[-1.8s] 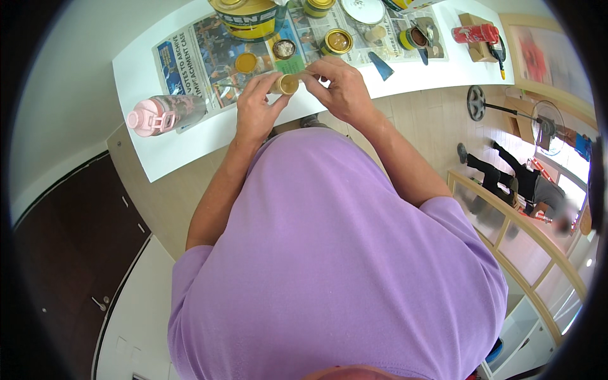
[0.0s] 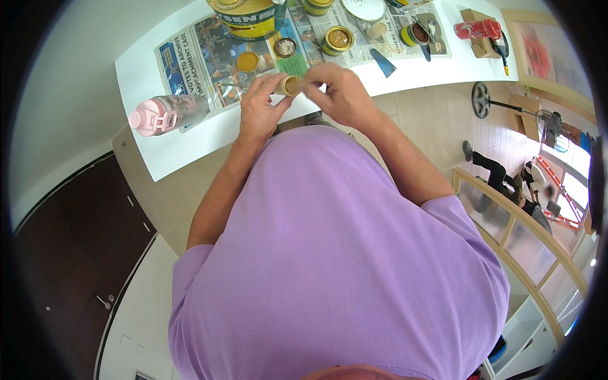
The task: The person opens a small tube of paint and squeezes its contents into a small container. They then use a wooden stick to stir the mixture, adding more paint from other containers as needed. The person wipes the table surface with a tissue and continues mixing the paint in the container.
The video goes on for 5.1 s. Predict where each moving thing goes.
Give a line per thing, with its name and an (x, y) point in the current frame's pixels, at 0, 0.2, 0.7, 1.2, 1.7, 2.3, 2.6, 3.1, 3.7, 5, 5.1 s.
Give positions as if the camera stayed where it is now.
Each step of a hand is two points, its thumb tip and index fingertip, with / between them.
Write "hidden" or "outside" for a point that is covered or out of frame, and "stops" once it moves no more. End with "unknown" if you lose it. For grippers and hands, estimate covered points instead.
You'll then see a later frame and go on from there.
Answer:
small cream container of yellow paint: (290, 86) (290, 83) (290, 82) (292, 81) (293, 83) (287, 83) (285, 83) (288, 86) (283, 80) (351, 56) (355, 53)
flat wooden stirring stick: (300, 85) (302, 85) (303, 78) (306, 71) (307, 80) (312, 72) (309, 72) (302, 77) (293, 71) (354, 47) (358, 45)
left hand: (290, 95)/(284, 73) (290, 93)/(285, 71) (292, 91)/(285, 70) (295, 91)/(288, 69) (296, 94)/(289, 72) (295, 93)/(283, 70) (294, 93)/(282, 72) (296, 96)/(286, 74) (291, 89)/(280, 70) (363, 65)/(349, 49) (365, 61)/(352, 47)
right hand: (306, 85)/(308, 81) (304, 87)/(306, 85) (309, 80)/(310, 76) (313, 74)/(315, 71) (312, 82)/(312, 78) (324, 72)/(325, 72) (326, 68)/(323, 73) (305, 81)/(315, 77) (412, 54)/(414, 57) (429, 32)/(428, 32) (435, 35)/(434, 34)

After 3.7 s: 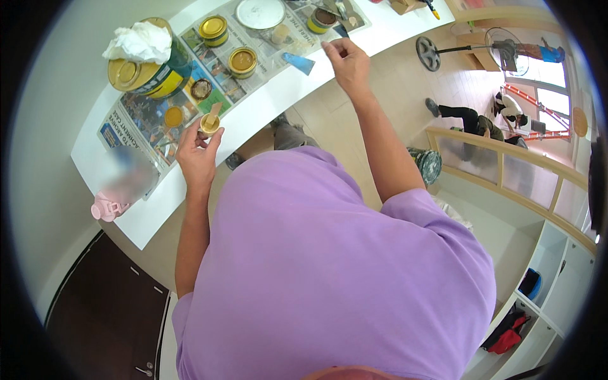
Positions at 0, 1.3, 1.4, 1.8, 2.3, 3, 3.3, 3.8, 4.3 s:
small cream container of yellow paint: (209, 125) (262, 75) (266, 71) (276, 60) (278, 48) (280, 38) (296, 28) (309, 29) (310, 30)
flat wooden stirring stick: (215, 113) (263, 65) (267, 61) (279, 50) (282, 37) (285, 27) (302, 17) (316, 20) (316, 22)
thin metal scoop with brown-stained tip: (333, 14) hidden hidden (366, 18) (344, 16) (339, 19) (350, 16) stops
left hand: (219, 131)/(204, 117) (277, 79)/(259, 69) (278, 75)/(262, 66) (288, 64)/(271, 52) (290, 54)/(269, 44) (292, 45)/(271, 35) (303, 36)/(287, 23) (318, 37)/(306, 20) (317, 38)/(306, 21)
right hand: (324, 46)/(328, 48) (342, 14)/(341, 15) (348, 15)/(348, 15) (365, 21)/(360, 20) (348, 20)/(345, 17) (349, 22)/(344, 25) (359, 20)/(353, 24) (358, 23)/(353, 20) (354, 26)/(350, 20)

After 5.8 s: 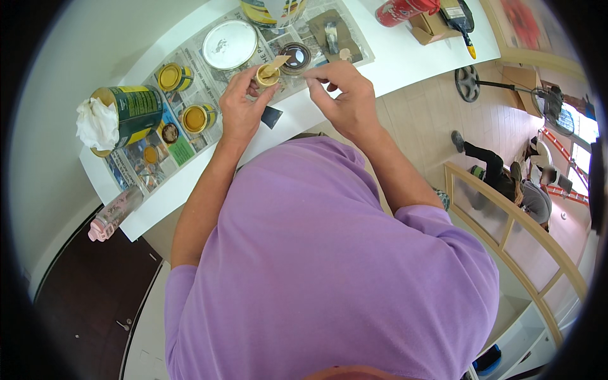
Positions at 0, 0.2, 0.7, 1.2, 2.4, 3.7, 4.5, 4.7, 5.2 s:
flat wooden stirring stick: (276, 65) (270, 62) stops
thin metal scoop with brown-stained tip: (297, 77) (311, 64) (309, 60) (311, 54) (317, 58) (306, 47) (300, 50) (308, 46) (308, 47)
left hand: (275, 87)/(262, 64) (271, 86)/(256, 66) (268, 87)/(250, 69) (269, 87)/(251, 69) (275, 89)/(256, 72) stops
right hand: (312, 82)/(309, 75) (329, 72)/(326, 65) (319, 62)/(318, 57) (319, 58)/(319, 52) (327, 60)/(328, 55) (310, 45)/(314, 48) stops

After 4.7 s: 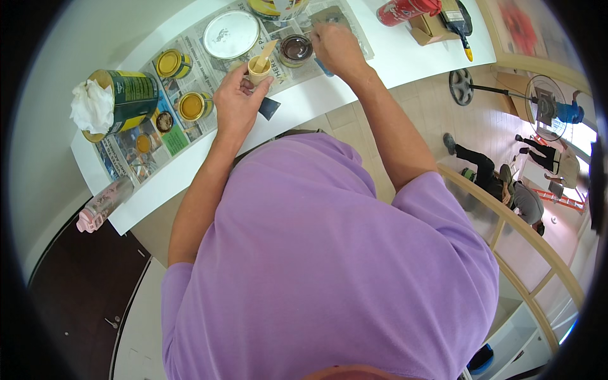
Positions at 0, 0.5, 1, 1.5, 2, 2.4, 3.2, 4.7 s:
thin metal scoop with brown-stained tip: (309, 40) (309, 40) (307, 40) (306, 39) (301, 41) (309, 36) (310, 39) (321, 53)
right hand: (311, 38)/(314, 40) (312, 39)/(313, 41) (312, 38)/(315, 40) (312, 34)/(313, 38) (310, 36)/(311, 38) (311, 35)/(313, 38) (314, 39)/(313, 40) (338, 59)/(336, 53)

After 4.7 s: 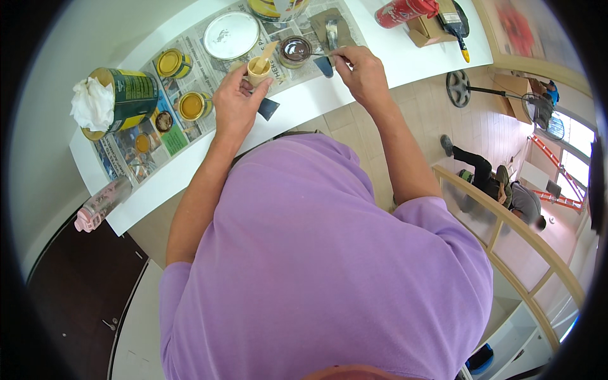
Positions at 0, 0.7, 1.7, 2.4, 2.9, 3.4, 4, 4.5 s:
flat wooden stirring stick: hidden (267, 54) (265, 55) (272, 61) (267, 58) (268, 57) (265, 57) (279, 54)
right hand: (337, 60)/(335, 54) (333, 58)/(331, 54) (340, 53)/(338, 53) (324, 64)/(324, 56) (328, 74)/(326, 68) (333, 64)/(332, 56) (334, 61)/(333, 54) (347, 64)/(343, 59)

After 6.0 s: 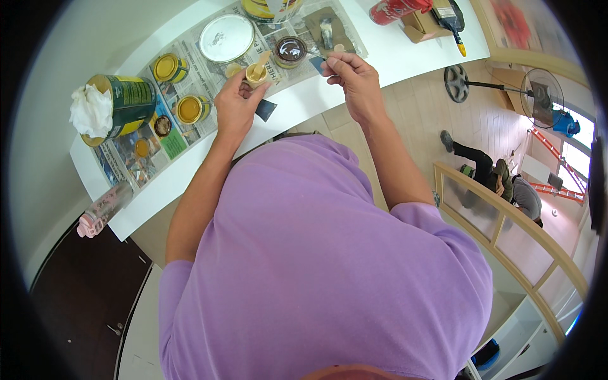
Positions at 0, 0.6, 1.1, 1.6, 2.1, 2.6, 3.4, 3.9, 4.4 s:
small cream container of yellow paint: (256, 75) (216, 126) (160, 193) (144, 205) (143, 210) (142, 210) (141, 180) (160, 170) (153, 175)
flat wooden stirring stick: (261, 63) (216, 114) (150, 185) (137, 198) (138, 203) (138, 202) (139, 169) (161, 160) (152, 164)
thin metal scoop with brown-stained tip: (318, 55) (309, 62) (175, 134) (177, 128) (168, 136) (168, 136) (168, 136) (168, 136) (190, 121)
thin metal scoop with yellow-stained tip: hidden hidden hidden (137, 172) (143, 165) (160, 142) (147, 159) stops
left hand: (266, 86)/(254, 71) (230, 130)/(216, 118) (172, 189)/(162, 183) (153, 204)/(144, 197) (152, 210)/(142, 203) (150, 210)/(141, 202) (150, 183)/(135, 172) (168, 175)/(154, 162) (162, 179)/(148, 169)
right hand: (331, 61)/(326, 56) (320, 66)/(317, 63) (199, 133)/(198, 134) (193, 129)/(201, 125) (155, 163)/(160, 155) (169, 143)/(175, 140) (149, 182)/(152, 159) (175, 149)/(181, 140) (197, 131)/(206, 127)

